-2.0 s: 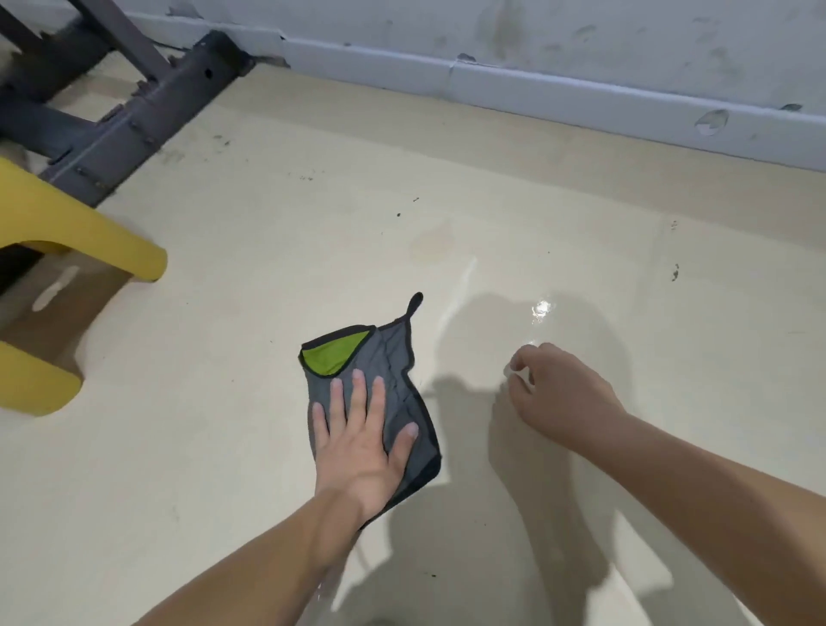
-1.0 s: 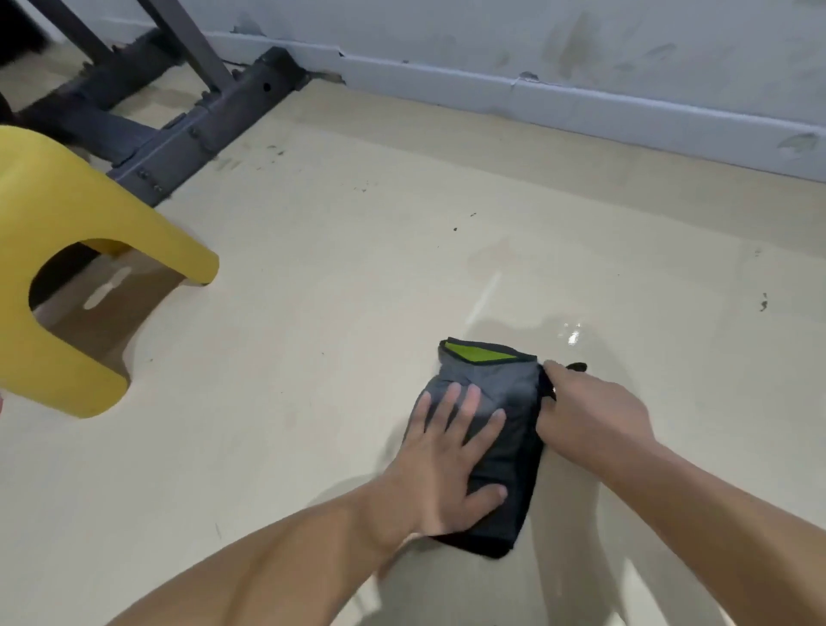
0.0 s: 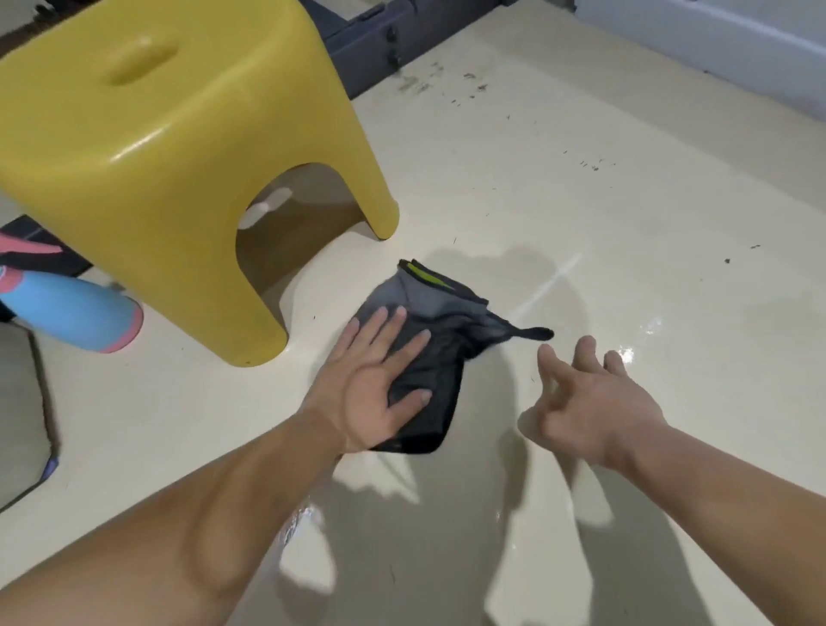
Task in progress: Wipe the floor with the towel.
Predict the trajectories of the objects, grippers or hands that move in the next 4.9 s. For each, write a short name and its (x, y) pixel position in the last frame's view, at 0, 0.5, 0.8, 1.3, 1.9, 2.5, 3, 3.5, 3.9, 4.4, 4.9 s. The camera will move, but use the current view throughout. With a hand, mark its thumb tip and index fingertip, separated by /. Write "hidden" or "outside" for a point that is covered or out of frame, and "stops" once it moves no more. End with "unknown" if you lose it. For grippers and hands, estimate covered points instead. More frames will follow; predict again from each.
gray and green towel: (419, 358) (556, 485) (684, 469) outside outside outside outside hidden hidden hidden hidden
left hand: (423, 391)/(422, 334) (597, 553)/(566, 466) (740, 541)/(704, 452) outside outside outside outside unknown
right hand: (547, 405)/(540, 375) (661, 432)/(642, 412) outside outside outside outside outside unknown

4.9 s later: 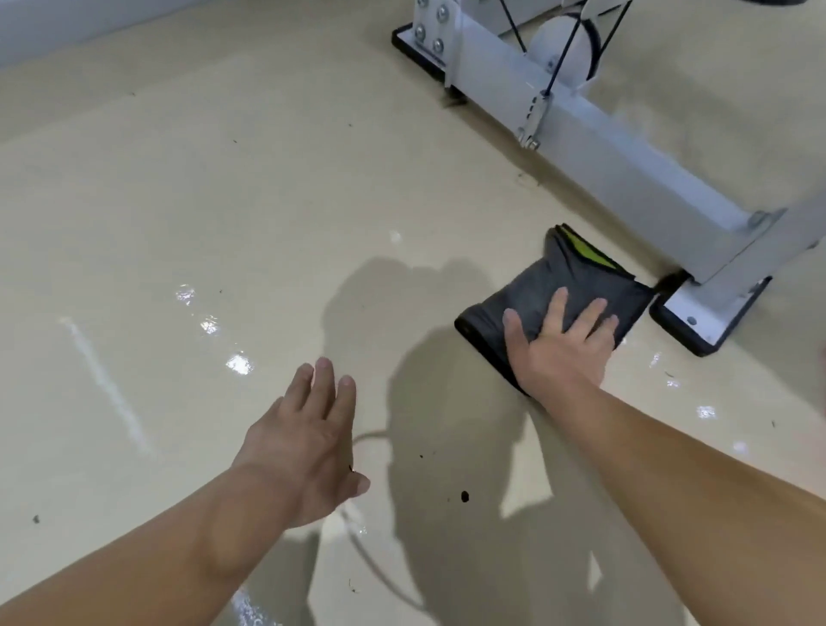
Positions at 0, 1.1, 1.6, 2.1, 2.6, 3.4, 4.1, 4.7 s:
gray and green towel: (555, 312) outside outside outside (598, 513) (601, 551) (486, 526) outside
left hand: (378, 461)/(346, 366) outside outside outside outside/(460, 565) outside/(461, 547) outside outside/(569, 605)
right hand: (509, 312)/(562, 291) outside outside outside/(309, 567) (562, 519)/(625, 465) (542, 554)/(616, 488) (450, 557)/(492, 473) outside

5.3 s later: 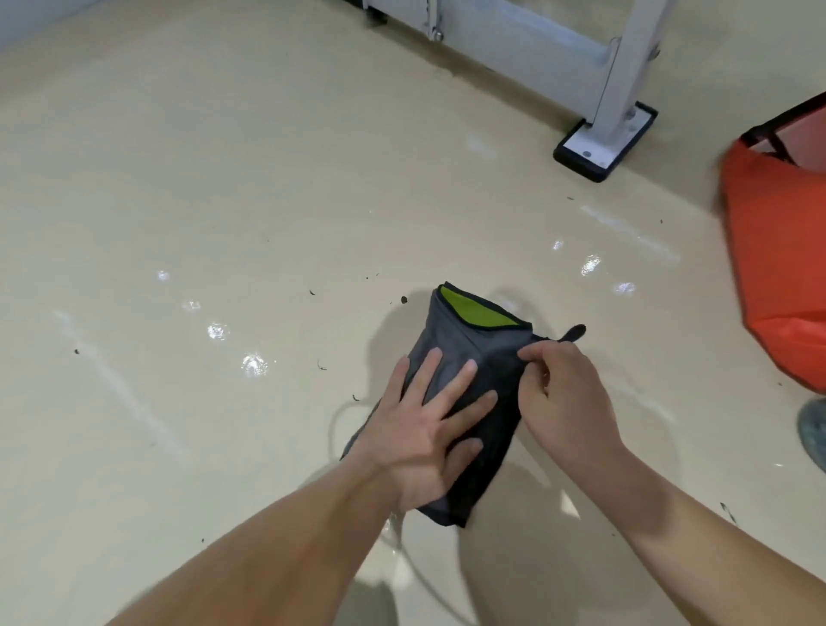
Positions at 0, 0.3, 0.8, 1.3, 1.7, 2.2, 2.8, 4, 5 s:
gray and green towel: (449, 400) (378, 384) (396, 384) (345, 354) (166, 386) (376, 540) (391, 553) (655, 560) outside
left hand: (470, 438)/(485, 395) (346, 393)/(336, 342) (425, 413)/(430, 352) (386, 363)/(389, 321) (220, 378)/(208, 337) (398, 585)/(446, 541) (335, 569)/(376, 476) (539, 550)/(546, 475) outside/(772, 603)
right hand: (536, 365)/(520, 353) (420, 343)/(413, 333) (446, 341)/(463, 346) (467, 315)/(467, 314) (340, 403)/(342, 408) outside (302, 590)/(351, 471) (575, 539)/(641, 476) outside/(761, 539)

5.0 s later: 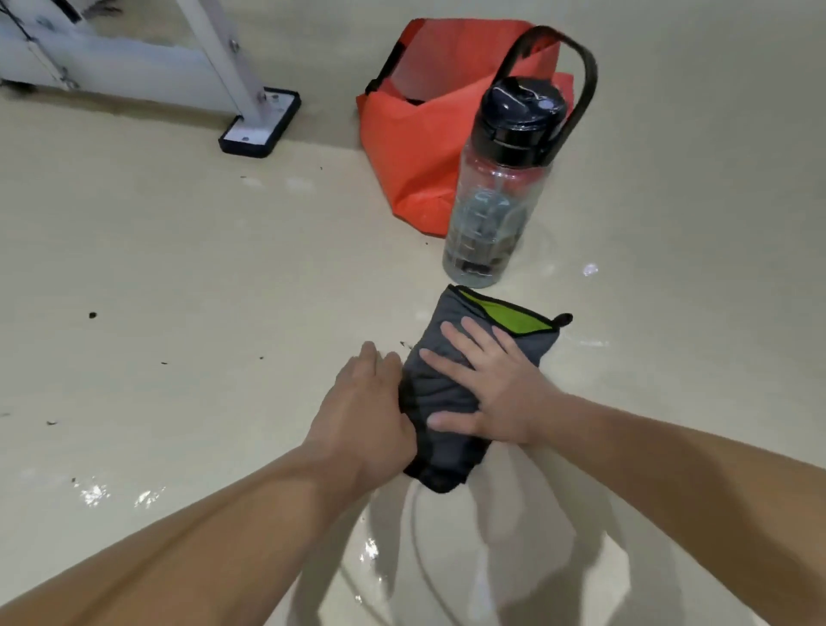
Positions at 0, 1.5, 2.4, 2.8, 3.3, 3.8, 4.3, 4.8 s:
gray and green towel: (467, 381) (439, 450) (156, 536) (46, 541) outside outside outside outside
left hand: (397, 410)/(401, 381) (313, 476)/(331, 401) (214, 545)/(235, 470) (77, 542)/(99, 468) outside outside/(85, 612) outside outside
right hand: (433, 418)/(424, 350) (373, 441)/(432, 398) (229, 464)/(232, 452) (54, 575)/(99, 548) outside outside outside outside

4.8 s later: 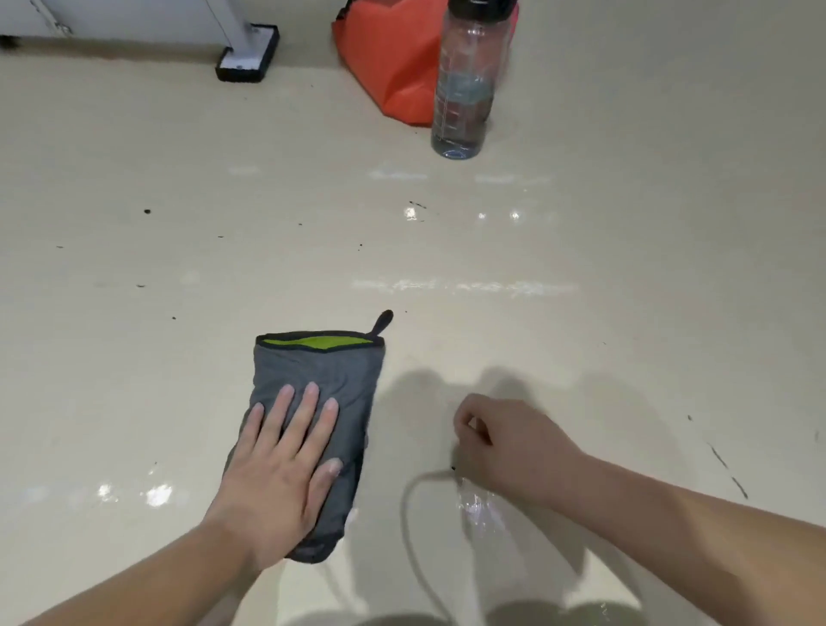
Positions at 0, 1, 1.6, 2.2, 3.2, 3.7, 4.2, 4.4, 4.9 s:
gray and green towel: (307, 436) (604, 459) (725, 398) (712, 527) (552, 323) (503, 361) (407, 416) (389, 451) (198, 519)
left hand: (327, 461)/(322, 414) (559, 427)/(572, 417) (631, 426)/(662, 393) (627, 433)/(660, 397) (505, 343)/(485, 309) (507, 425)/(494, 374) (456, 462)/(451, 399) (418, 484)/(434, 428) (213, 568)/(245, 503)
right hand: (469, 428)/(468, 439) (622, 437)/(612, 407) (688, 396)/(704, 353) (635, 526)/(693, 501) (523, 332)/(528, 297) (554, 317)/(537, 316) (476, 368)/(464, 354) (428, 392)/(422, 369) (250, 542)/(283, 502)

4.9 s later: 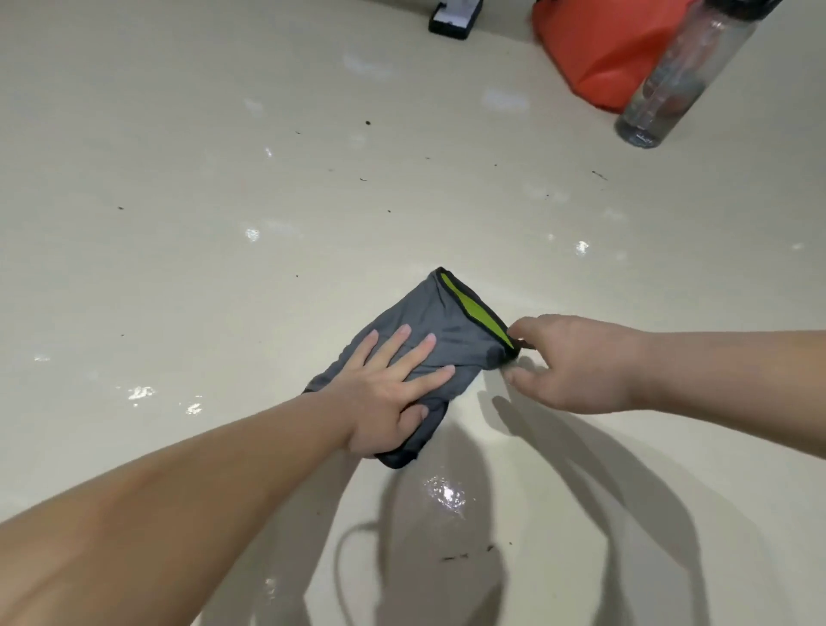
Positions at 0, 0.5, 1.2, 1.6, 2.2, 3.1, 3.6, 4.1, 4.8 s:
gray and green towel: (413, 361) (261, 438) (187, 526) (222, 485) (513, 493) (601, 481) outside outside outside
left hand: (423, 401)/(449, 362) (299, 479)/(301, 428) (237, 566)/(228, 504) (273, 506)/(269, 454) (533, 570)/(562, 512) (577, 519)/(564, 465) (816, 577)/(812, 510) outside (812, 561)/outside
right hand: (507, 368)/(517, 355) (366, 367)/(379, 372) (218, 413)/(237, 412) (244, 404)/(255, 402) (583, 505)/(596, 521) (562, 497)/(569, 410) (822, 598)/outside outside outside/(793, 594)

